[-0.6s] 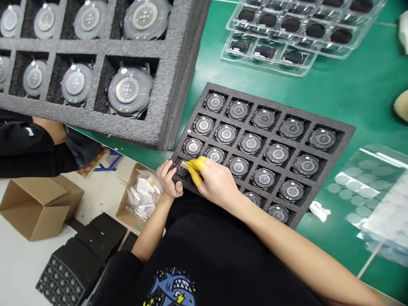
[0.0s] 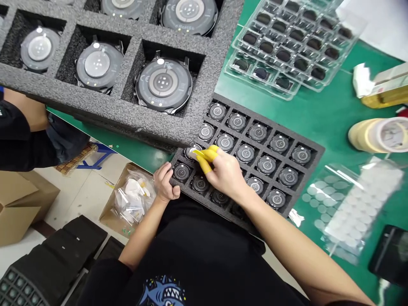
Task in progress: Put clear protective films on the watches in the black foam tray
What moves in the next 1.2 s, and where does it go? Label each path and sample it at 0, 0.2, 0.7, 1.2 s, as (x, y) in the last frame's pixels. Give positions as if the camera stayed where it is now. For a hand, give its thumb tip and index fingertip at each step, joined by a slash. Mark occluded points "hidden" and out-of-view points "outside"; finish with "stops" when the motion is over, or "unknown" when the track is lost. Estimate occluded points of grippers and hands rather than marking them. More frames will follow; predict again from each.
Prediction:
small piece of protective film with white backing: (193, 153) (196, 147) (217, 159) (233, 161)
right hand: (198, 159)/(195, 159) (200, 148)/(199, 151) (223, 161)/(220, 163) (242, 167)/(236, 168)

